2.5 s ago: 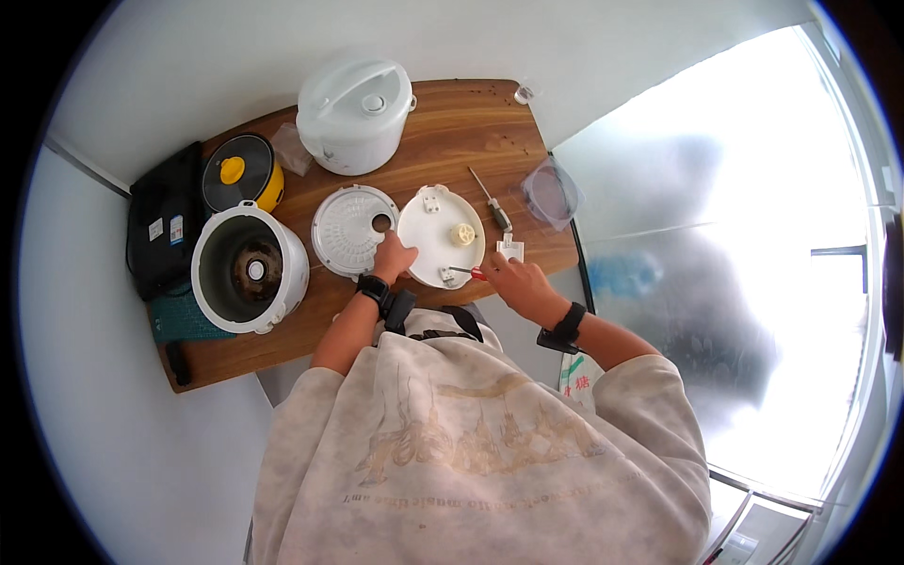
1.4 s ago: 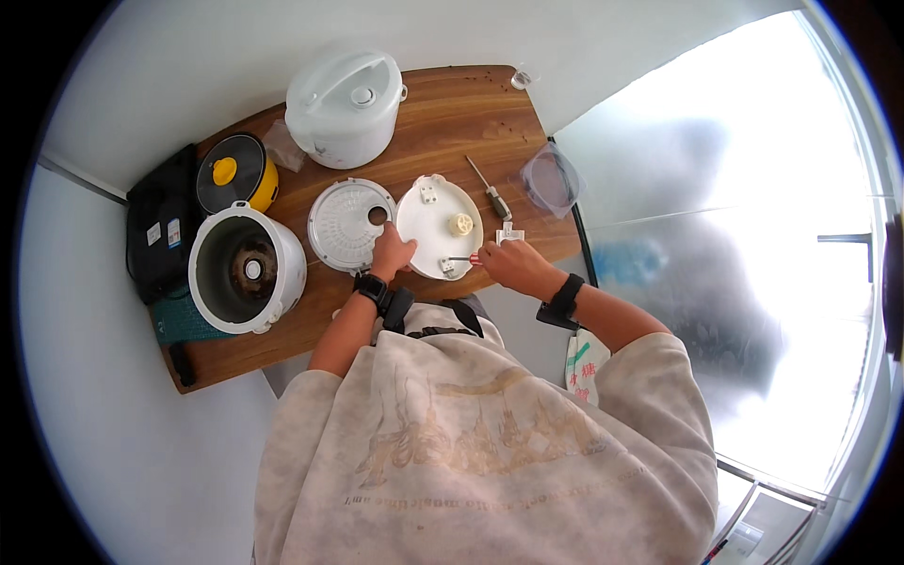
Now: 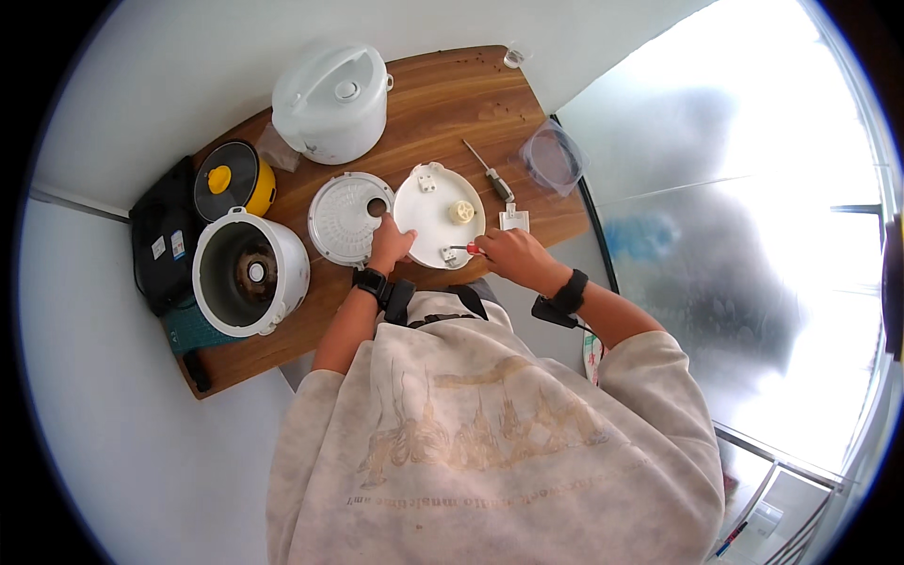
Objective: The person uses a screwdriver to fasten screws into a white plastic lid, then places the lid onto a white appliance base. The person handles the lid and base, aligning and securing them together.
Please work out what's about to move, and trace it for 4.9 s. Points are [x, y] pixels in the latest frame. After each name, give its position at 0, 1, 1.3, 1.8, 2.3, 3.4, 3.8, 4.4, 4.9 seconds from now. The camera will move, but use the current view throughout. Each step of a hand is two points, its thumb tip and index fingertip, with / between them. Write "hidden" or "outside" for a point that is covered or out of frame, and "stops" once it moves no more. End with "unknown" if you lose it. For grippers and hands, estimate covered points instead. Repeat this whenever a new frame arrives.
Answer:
red flag-pattern screwdriver: [475, 250] [508, 241] [512, 236] [502, 225] [509, 218] [456, 239] [455, 243] [485, 243] [502, 247]
white plastic outer lid: [439, 216] [435, 218] [434, 218] [436, 219] [446, 215] [458, 208] stops
left hand: [414, 231]/[394, 220] [409, 231]/[394, 217] [408, 233]/[393, 218] [410, 234]/[397, 221] [427, 238]/[420, 218] [400, 231]/[409, 224] [393, 233]/[402, 222] [395, 241]/[397, 237] [397, 254]/[389, 241]
right hand: [490, 258]/[485, 248] [511, 250]/[519, 238] [520, 245]/[524, 233] [506, 232]/[511, 219] [523, 231]/[529, 217] [494, 258]/[491, 232] [491, 262]/[488, 235] [503, 263]/[506, 240] [511, 271]/[515, 250]

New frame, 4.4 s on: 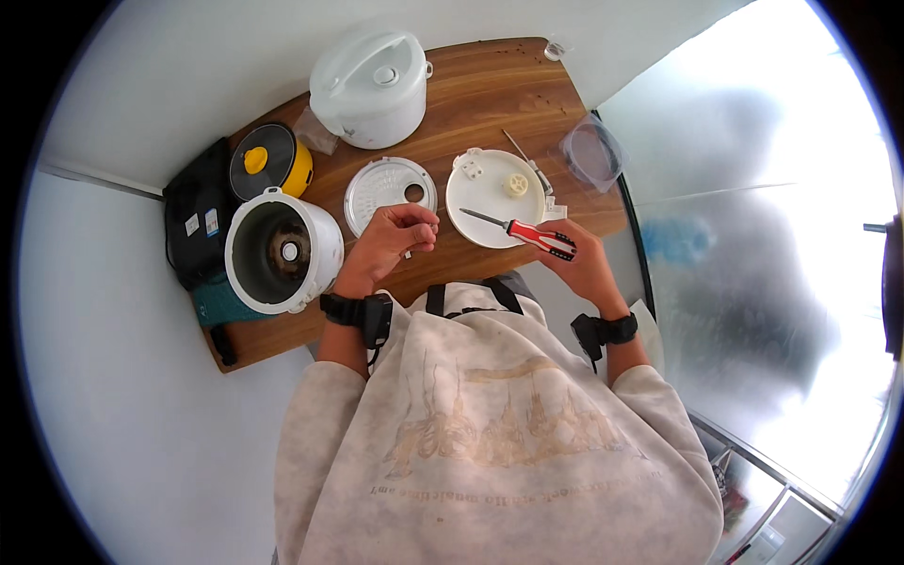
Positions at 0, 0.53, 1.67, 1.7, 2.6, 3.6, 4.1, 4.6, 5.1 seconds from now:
red flag-pattern screwdriver: [520, 230] [531, 239] [589, 222] [589, 221] [561, 197] [575, 181] stops
left hand: [429, 225]/[432, 222] [431, 239]/[423, 225] [437, 236]/[437, 232] [437, 235]/[436, 232] [455, 228]/[451, 221] [474, 237]/[461, 232] [423, 232]/[421, 237] [371, 244]/[366, 256] [370, 243]/[366, 250]
right hand: [538, 254]/[542, 230] [545, 263]/[550, 243] [590, 242]/[594, 231] [588, 239]/[593, 229] [556, 205]/[560, 203] [492, 239]/[485, 235] [534, 208]/[533, 207] [572, 199]/[576, 200] [573, 190]/[574, 193]

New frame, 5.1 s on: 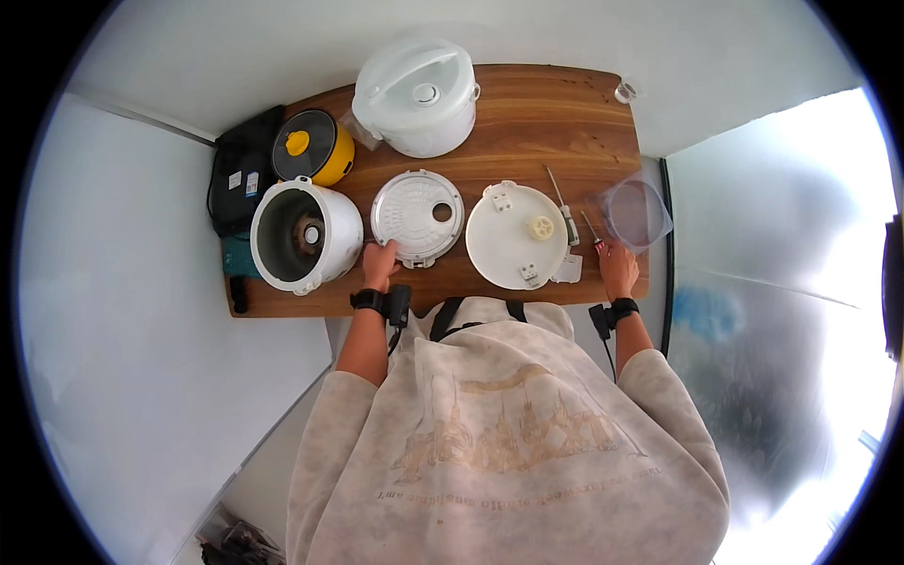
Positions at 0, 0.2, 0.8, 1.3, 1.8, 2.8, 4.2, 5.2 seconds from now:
round inner lid with metal plate and hole: [417, 218] [421, 223] [416, 199] [494, 204] [530, 225] [453, 222] [408, 217] [422, 232]
left hand: [394, 241]/[390, 246] [397, 248]/[397, 246] [433, 245]/[426, 229] [516, 261]/[512, 243] [475, 219]/[470, 223] [419, 200]/[436, 199] [383, 246]/[383, 235] [409, 266]/[406, 276]
right hand: [606, 245]/[607, 248] [602, 246]/[605, 249] [565, 225]/[563, 221] [546, 204]/[548, 184] [583, 210]/[580, 189] [488, 270]/[479, 226] [499, 272]/[500, 259] [569, 193]/[571, 196]

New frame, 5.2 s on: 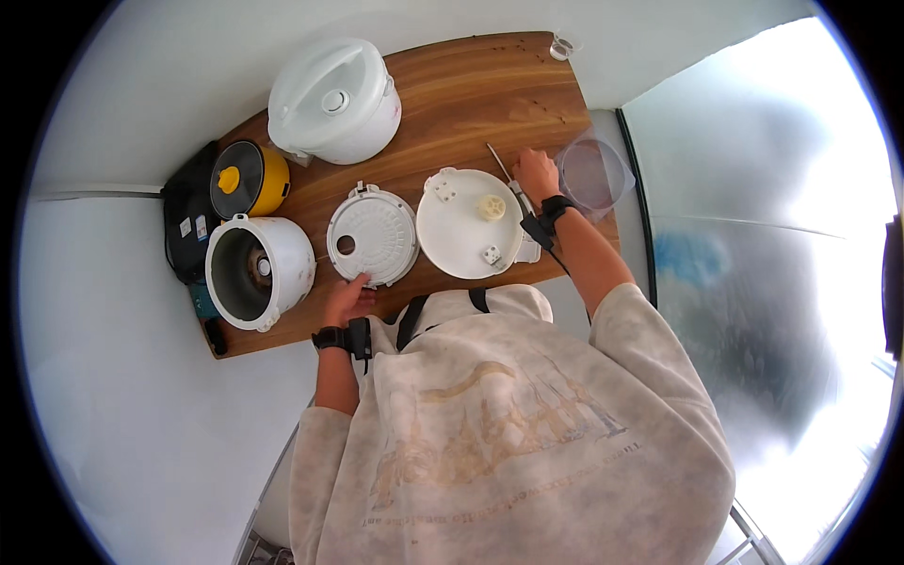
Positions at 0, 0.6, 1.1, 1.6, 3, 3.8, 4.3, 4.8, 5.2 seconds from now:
red flag-pattern screwdriver: [557, 220] [557, 220] [557, 220] [564, 219] [577, 263] [452, 294] [424, 298] [415, 307] [419, 315]
left hand: [367, 274]/[368, 284] [372, 273]/[372, 284] [368, 274]/[368, 282] [366, 274]/[367, 283] [366, 272]/[366, 286] [386, 235]/[397, 235] [373, 260]/[378, 256] [361, 257]/[365, 251] [366, 264]/[371, 257]
right hand: [518, 165]/[521, 166] [542, 216]/[550, 211] [530, 221]/[541, 206] [560, 231]/[566, 216] [569, 264]/[578, 258] [477, 262]/[471, 251] [460, 268]/[459, 260] [453, 272]/[456, 262] [452, 275]/[450, 266]

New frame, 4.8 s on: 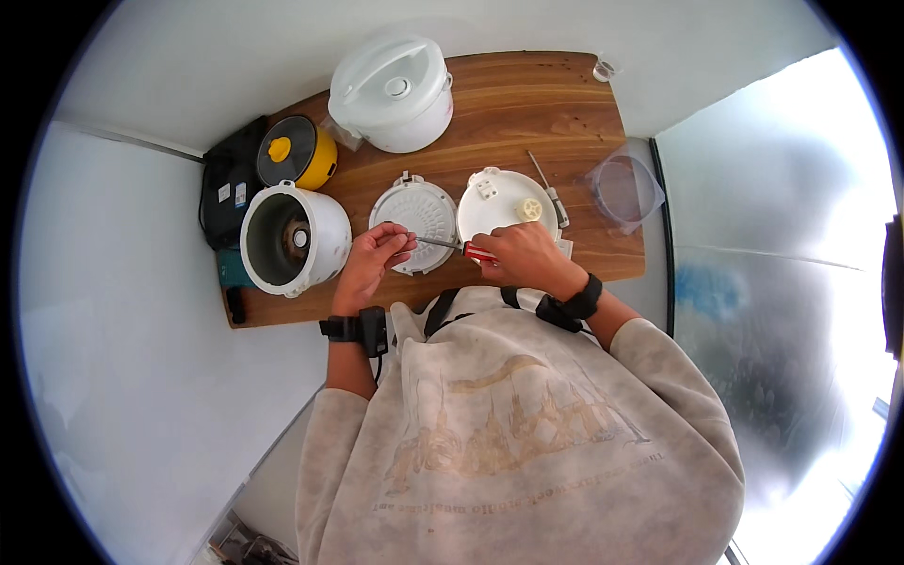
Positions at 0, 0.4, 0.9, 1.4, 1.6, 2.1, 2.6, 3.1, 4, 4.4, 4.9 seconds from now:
red flag-pattern screwdriver: [472, 250] [469, 253] [469, 272] [455, 284] [453, 285] [453, 278] [478, 275] [443, 234] [385, 220] [381, 222] [370, 223]
round inner lid with metal plate and hole: [414, 226] [414, 226] [414, 226] [414, 226] [414, 226] [414, 226] [414, 226] [414, 226] [428, 238] stops
left hand: [402, 236]/[406, 232] [407, 243]/[411, 239] [412, 276]/[417, 270] [406, 293]/[408, 291] [404, 297]/[407, 295] [405, 278]/[416, 275] [392, 273]/[394, 270] [392, 243]/[382, 222] [399, 244]/[389, 223] stops
right hand: [489, 261]/[493, 252] [488, 263]/[487, 255] [486, 276]/[477, 266] [479, 295]/[458, 273] [487, 294]/[466, 270] [482, 286]/[475, 265] [496, 289]/[500, 269] [459, 243]/[464, 224] [389, 221]/[389, 204] [386, 223]/[383, 205] [370, 225]/[366, 201]

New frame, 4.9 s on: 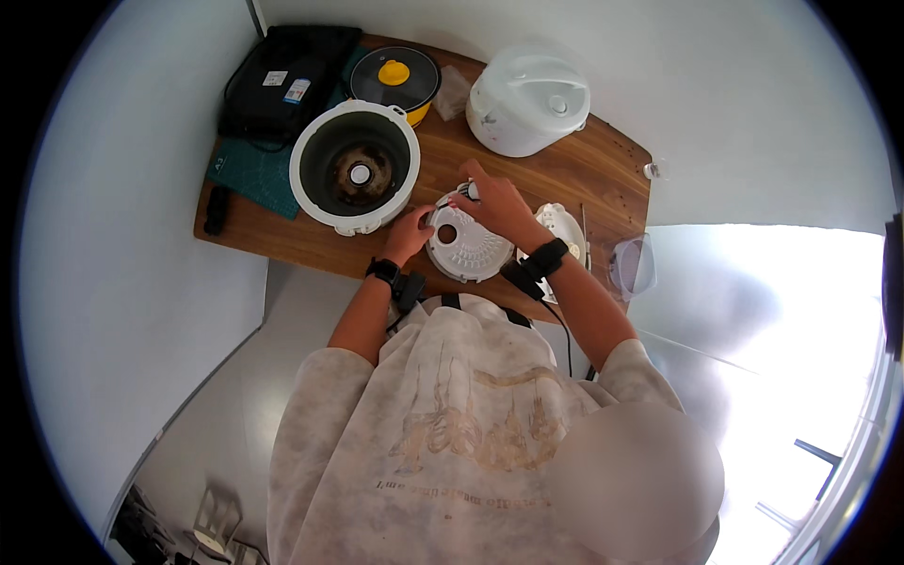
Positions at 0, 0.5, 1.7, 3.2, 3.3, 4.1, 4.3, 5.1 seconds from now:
right hand: [458, 202]/[465, 177] [452, 194]/[460, 169] [443, 207]/[448, 187] [454, 212]/[458, 200] [455, 211]/[461, 201] [450, 195]/[471, 180] [460, 209]/[461, 187] [459, 206]/[452, 189]

